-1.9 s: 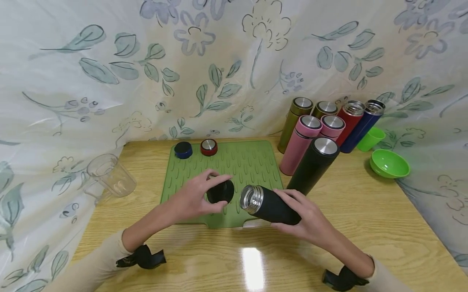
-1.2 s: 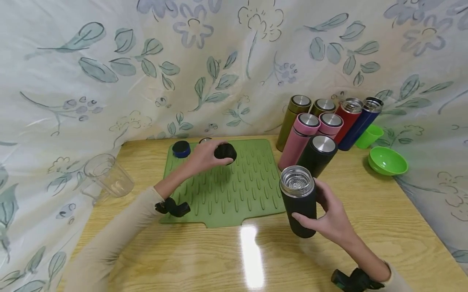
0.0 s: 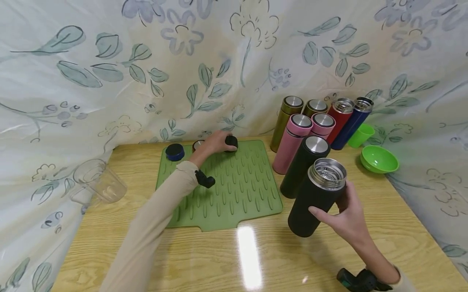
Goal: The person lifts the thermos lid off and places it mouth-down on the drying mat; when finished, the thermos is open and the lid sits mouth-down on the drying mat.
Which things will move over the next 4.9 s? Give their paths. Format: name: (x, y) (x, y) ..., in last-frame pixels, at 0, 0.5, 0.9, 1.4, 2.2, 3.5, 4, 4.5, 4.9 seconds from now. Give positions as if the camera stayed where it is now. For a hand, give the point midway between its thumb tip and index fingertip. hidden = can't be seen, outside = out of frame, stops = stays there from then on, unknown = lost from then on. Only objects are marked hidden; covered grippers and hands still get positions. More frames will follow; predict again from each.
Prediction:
black thermos: (315, 200) (322, 198) (327, 194) (339, 185) (358, 147) (358, 137) stops
left hand: (236, 142) (238, 144) (238, 145) (238, 145) (244, 150) (239, 193) (246, 188) (296, 167) (307, 170)
right hand: (323, 193) (330, 190) (337, 186) (350, 178) (368, 137) (370, 127) (358, 147) (312, 173) (308, 173)

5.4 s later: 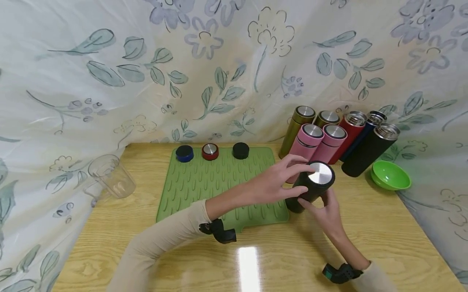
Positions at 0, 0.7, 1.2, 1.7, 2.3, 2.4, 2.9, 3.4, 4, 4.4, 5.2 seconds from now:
dark green thermos: (309, 191) (283, 226) (278, 228) (275, 227) (274, 225) (274, 223) (274, 220) (277, 218) (275, 216) stops
dark lid with steel top: (320, 175) (255, 223) (245, 227) (240, 227) (239, 223) (238, 220) (238, 217) (240, 212) (239, 211) (236, 209) (236, 208)
left hand: (312, 183) (256, 232) (243, 239) (238, 239) (240, 231) (240, 226) (239, 225) (242, 221) (240, 217) stops
right hand: (311, 188) (279, 224) (268, 230) (264, 228) (263, 226) (263, 224) (263, 222) (265, 220) (265, 218) stops

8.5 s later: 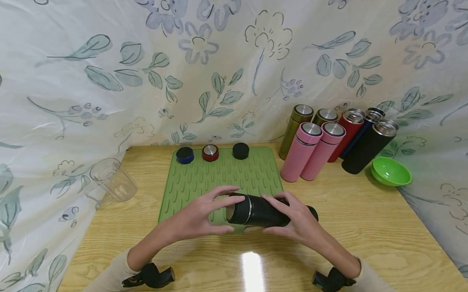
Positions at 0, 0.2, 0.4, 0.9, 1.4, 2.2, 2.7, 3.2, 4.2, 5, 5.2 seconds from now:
dark green thermos: (274, 213) (274, 212) (274, 213) (274, 213) (275, 212) (299, 204) (333, 185) (353, 165) (353, 155) (353, 151) (353, 150)
dark lid with steel top: (238, 208) (238, 209) (237, 210) (237, 210) (234, 206) (233, 198) (237, 202) (236, 198) (265, 150) (267, 148) (266, 147)
left hand: (240, 215) (240, 214) (240, 216) (240, 214) (235, 206) (235, 195) (241, 201) (244, 196) (269, 153) (270, 150) (269, 149)
right hand: (265, 215) (265, 215) (264, 215) (264, 215) (265, 215) (302, 196) (337, 182) (361, 164) (355, 152) (355, 151) (357, 149)

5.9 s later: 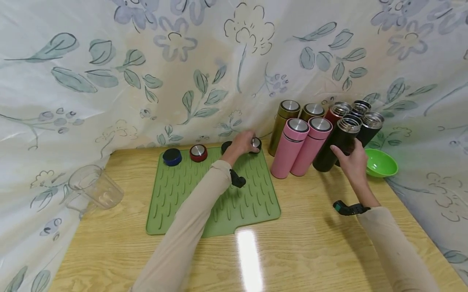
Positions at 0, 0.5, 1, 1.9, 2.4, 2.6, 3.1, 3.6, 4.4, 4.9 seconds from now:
pink thermos: (309, 150) (309, 150) (309, 150) (316, 165) (286, 194) (272, 208) (262, 209) stops
pink lid with steel top: (320, 127) (320, 127) (320, 127) (330, 142) (264, 185) (238, 205) (223, 210) stops
left hand: (258, 146) (258, 147) (254, 134) (241, 195) (235, 206) (232, 218) (224, 223) (227, 214) (225, 211) (223, 209)
right hand: (345, 141) (345, 140) (339, 145) (323, 162) (287, 196) (267, 209) (252, 212) stops

